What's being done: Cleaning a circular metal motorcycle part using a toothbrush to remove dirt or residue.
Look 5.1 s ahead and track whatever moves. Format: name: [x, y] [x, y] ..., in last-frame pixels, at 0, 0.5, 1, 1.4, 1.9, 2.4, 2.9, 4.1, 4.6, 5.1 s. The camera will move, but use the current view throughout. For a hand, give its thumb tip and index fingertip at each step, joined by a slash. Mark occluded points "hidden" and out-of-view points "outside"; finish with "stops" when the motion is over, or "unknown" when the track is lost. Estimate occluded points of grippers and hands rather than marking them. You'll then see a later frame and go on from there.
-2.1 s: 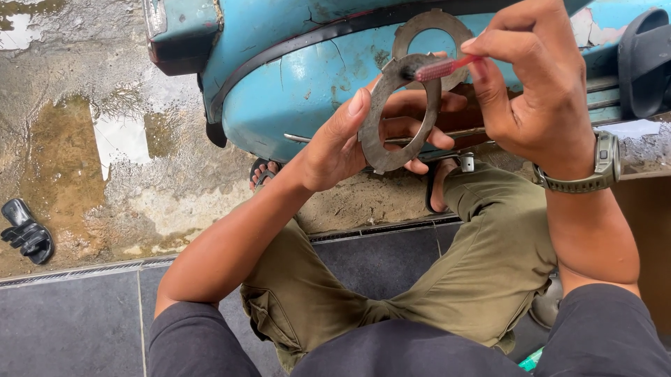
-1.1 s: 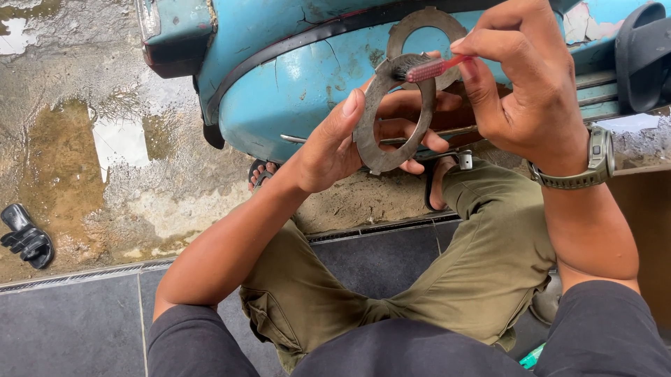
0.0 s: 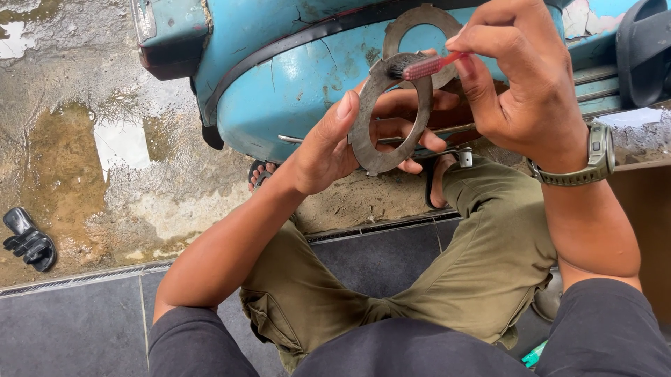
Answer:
left hand: [354, 101]/[444, 97] [353, 98]/[440, 98] [353, 105]/[430, 54] [357, 104]/[426, 67] [358, 111]/[438, 60] [361, 113]/[440, 61] [356, 108]/[444, 90] [364, 105]/[445, 82] [361, 112]/[451, 79] [361, 111]/[443, 71]
right hand: [465, 54]/[456, 42] [468, 51]/[460, 39] [465, 52]/[457, 43] [470, 45]/[463, 33] [467, 54]/[459, 41] [467, 56]/[459, 46] [473, 45]/[466, 33] [473, 48]/[466, 34] [466, 56]/[458, 45] [466, 54]/[459, 43]

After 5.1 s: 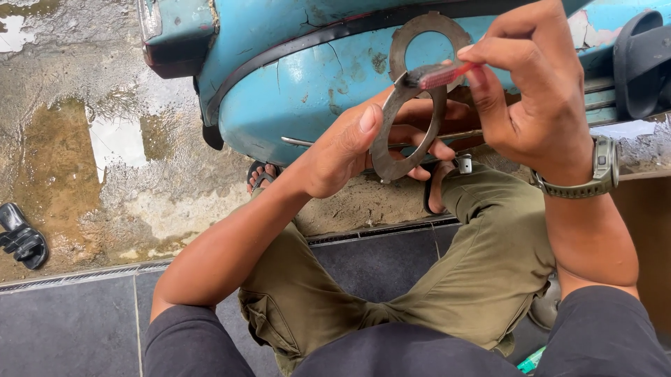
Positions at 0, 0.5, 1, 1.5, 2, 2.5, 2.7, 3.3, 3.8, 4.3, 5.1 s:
left hand: [377, 113]/[453, 77] [377, 111]/[446, 87] [377, 112]/[456, 77] [378, 115]/[447, 85] [378, 115]/[447, 89] [377, 116]/[449, 92] [375, 111]/[448, 85] [377, 113]/[449, 92] [374, 114]/[448, 91] [373, 117]/[450, 97] [372, 113]/[460, 89]

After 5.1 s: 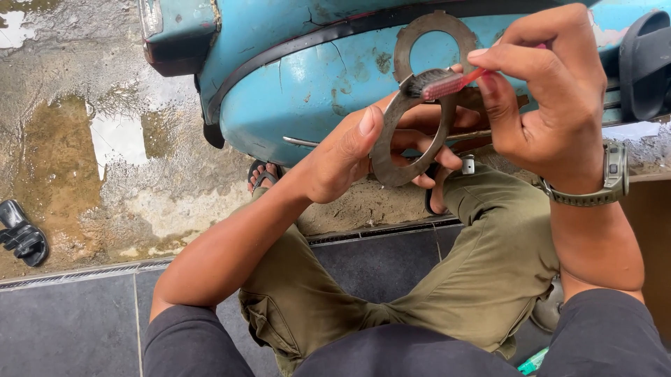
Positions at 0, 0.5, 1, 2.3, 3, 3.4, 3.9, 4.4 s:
left hand: [379, 117]/[468, 90] [379, 115]/[469, 104] [381, 117]/[478, 99] [378, 117]/[464, 93] [378, 114]/[470, 98] [374, 118]/[466, 108] [374, 115]/[469, 103] [377, 116]/[464, 97]

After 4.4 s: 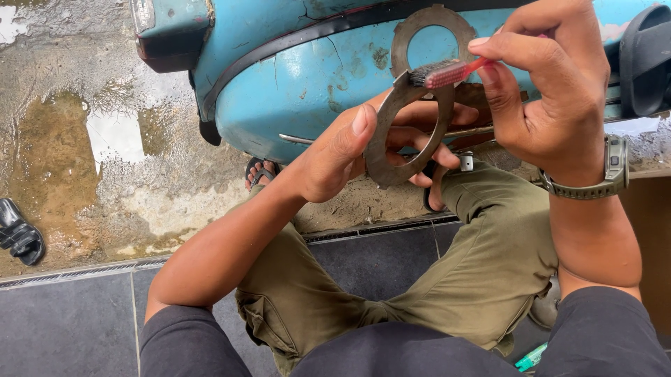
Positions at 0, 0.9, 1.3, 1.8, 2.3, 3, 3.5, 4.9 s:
red toothbrush: [483, 61] [483, 60] [492, 50] [474, 68] [489, 52] [495, 49] [475, 73] [494, 50]
left hand: [371, 115]/[462, 94] [368, 119]/[466, 116] [368, 116]/[458, 89] [373, 108]/[466, 121] [371, 119]/[470, 119] [372, 116]/[470, 109] [371, 110]/[459, 116] [369, 109]/[466, 101]
right hand: [492, 60]/[479, 44] [491, 60]/[479, 43] [497, 45]/[487, 34] [482, 64]/[469, 49] [495, 50]/[485, 36] [500, 46]/[492, 32] [482, 66]/[468, 55] [501, 45]/[492, 35]

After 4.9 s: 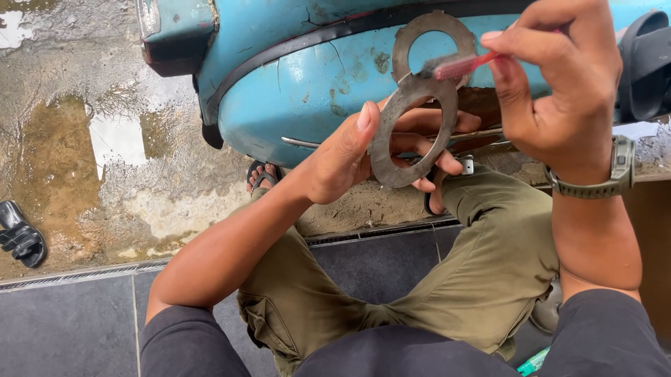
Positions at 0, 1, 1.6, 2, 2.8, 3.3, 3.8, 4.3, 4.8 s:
circular metal clutch plate: [413, 129] [412, 129] [412, 129] [413, 128] [412, 129] [412, 127] [415, 128] [405, 128] [397, 134]
red toothbrush: [494, 55] [482, 70] [481, 73] [482, 69] [482, 71] [488, 64] [495, 58] [477, 75] [465, 82]
left hand: [372, 111]/[467, 105] [373, 114]/[468, 107] [371, 115]/[466, 106] [372, 113]/[463, 93] [370, 112]/[464, 111] [368, 111]/[464, 99] [379, 115]/[472, 127] [372, 111]/[453, 114] [365, 119]/[444, 103]
right hand: [500, 50]/[491, 40] [489, 64]/[476, 51] [490, 66]/[474, 56] [493, 64]/[478, 50] [491, 66]/[476, 52] [497, 57]/[484, 46] [504, 56]/[491, 44] [485, 69]/[472, 56] [474, 72]/[460, 62]

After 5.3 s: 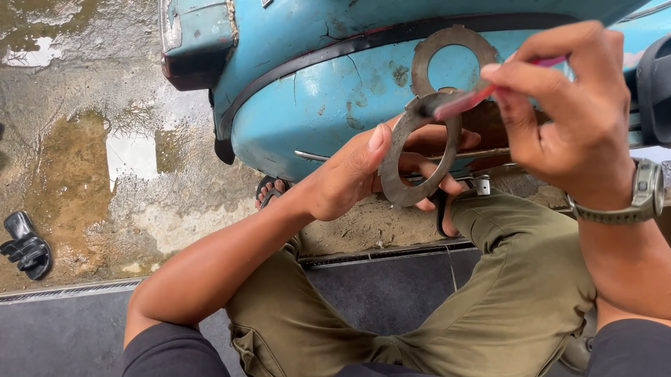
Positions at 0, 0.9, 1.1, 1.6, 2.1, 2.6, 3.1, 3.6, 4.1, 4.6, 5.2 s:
circular metal clutch plate: [420, 149] [416, 154] [416, 154] [417, 158] [418, 157] [414, 157] [414, 155] [413, 153] [413, 152] [403, 150] [405, 148]
red toothbrush: [494, 87] [480, 102] [495, 84] [497, 89] [481, 105] [497, 84] [489, 92] [478, 101] [495, 80] [487, 90] [482, 97]
left hand: [389, 134]/[468, 130] [381, 136]/[457, 112] [377, 138]/[465, 140] [378, 141]/[471, 149] [383, 142]/[457, 120] [377, 141]/[461, 145] [369, 144]/[462, 150] [372, 133]/[455, 121] [369, 127]/[458, 127] [357, 121]/[456, 137] [360, 125]/[445, 122]
right hand: [497, 78]/[486, 70] [492, 93]/[476, 83] [501, 75]/[489, 67] [500, 84]/[502, 77] [491, 102]/[489, 92] [502, 81]/[506, 69] [500, 84]/[498, 82] [488, 98]/[485, 91] [500, 78]/[504, 72] [494, 87]/[493, 81] [492, 93]/[490, 91]

